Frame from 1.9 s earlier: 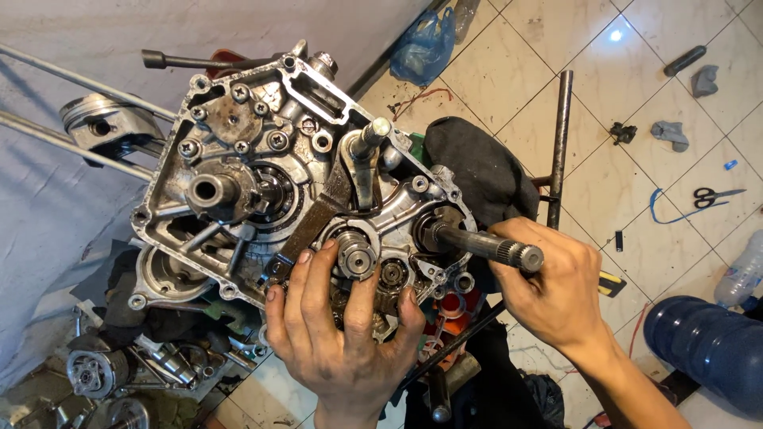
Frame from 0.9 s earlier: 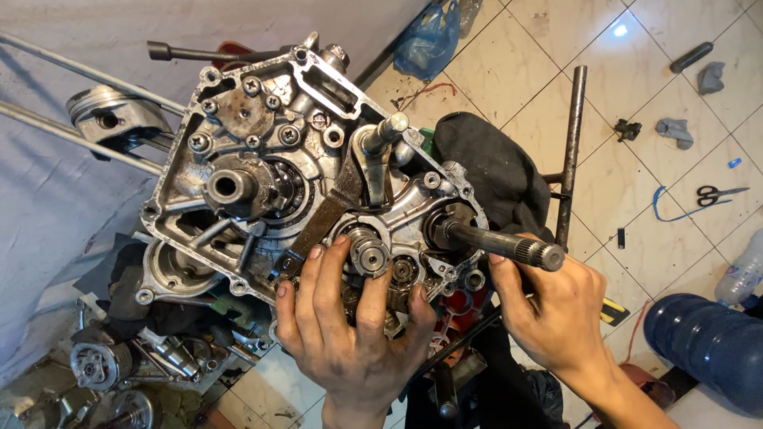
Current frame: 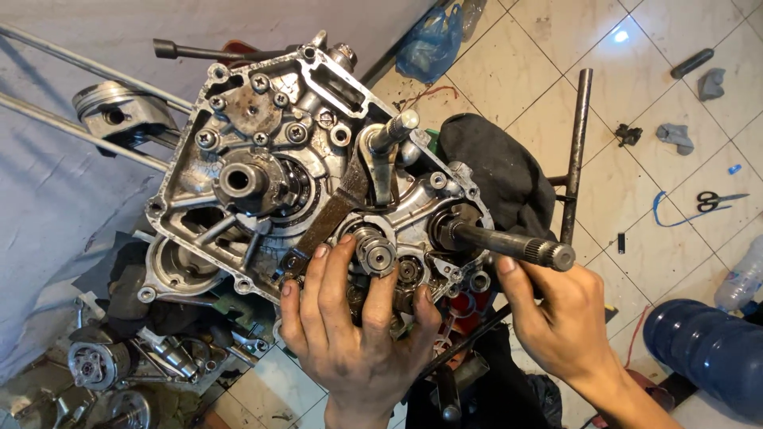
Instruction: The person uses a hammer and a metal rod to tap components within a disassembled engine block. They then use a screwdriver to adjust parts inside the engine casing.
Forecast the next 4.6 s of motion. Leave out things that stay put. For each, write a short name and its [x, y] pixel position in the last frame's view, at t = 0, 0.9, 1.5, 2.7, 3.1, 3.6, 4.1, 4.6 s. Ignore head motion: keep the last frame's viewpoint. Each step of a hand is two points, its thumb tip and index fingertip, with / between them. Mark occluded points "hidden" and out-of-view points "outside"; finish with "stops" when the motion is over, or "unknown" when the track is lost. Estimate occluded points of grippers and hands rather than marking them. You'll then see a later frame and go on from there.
yellow and black utility knife: [609, 312] [616, 300] [614, 277] [612, 307] [614, 295] [610, 293] [614, 265] [470, 342]
left hand: [417, 282]/[385, 262] [419, 285]/[389, 264] [419, 283]/[388, 264] [423, 283]/[391, 260] [421, 286]/[392, 260] [416, 288]/[392, 262] [417, 289]/[394, 265] [486, 394]/[444, 356]
right hand: [502, 259]/[496, 247] [494, 256]/[489, 239] [500, 266]/[491, 250] [501, 262]/[500, 246] [493, 268]/[490, 250] [488, 273]/[486, 261] [509, 295]/[502, 276] [507, 361]/[496, 328]

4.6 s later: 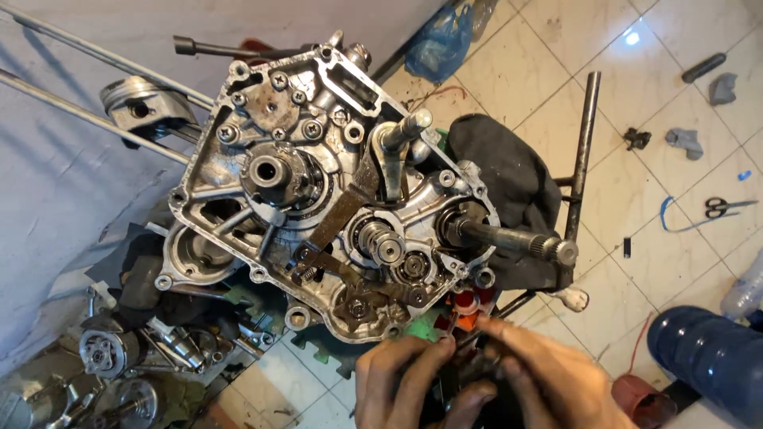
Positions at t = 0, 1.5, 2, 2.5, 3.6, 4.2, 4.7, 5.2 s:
yellow and black utility knife: [472, 340] [470, 353] [496, 357] [468, 346] [481, 353] [472, 351] [475, 355] [480, 352]
left hand: [486, 390]/[446, 351] [396, 304]/[363, 276] [396, 305]/[361, 278] [398, 304]/[365, 275] [393, 303]/[351, 272] [398, 305]/[355, 270] [398, 305]/[354, 269] [384, 318]/[353, 262]
right hand: [508, 359]/[498, 326] [473, 299]/[473, 290] [476, 305]/[473, 292] [478, 296]/[481, 286] [471, 305]/[473, 289] [472, 295]/[477, 280] stops

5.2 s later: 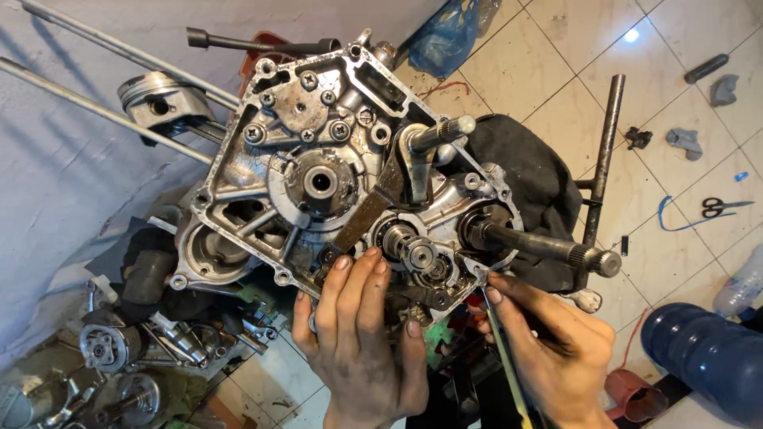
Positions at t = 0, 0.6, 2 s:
yellow and black utility knife: [504, 355] [502, 367] [497, 369]
left hand: [409, 321]/[378, 264] [421, 339]/[382, 271] [427, 341]/[388, 272]
right hand: [498, 297]/[501, 277] [488, 318]/[490, 296] [495, 321]/[498, 304]

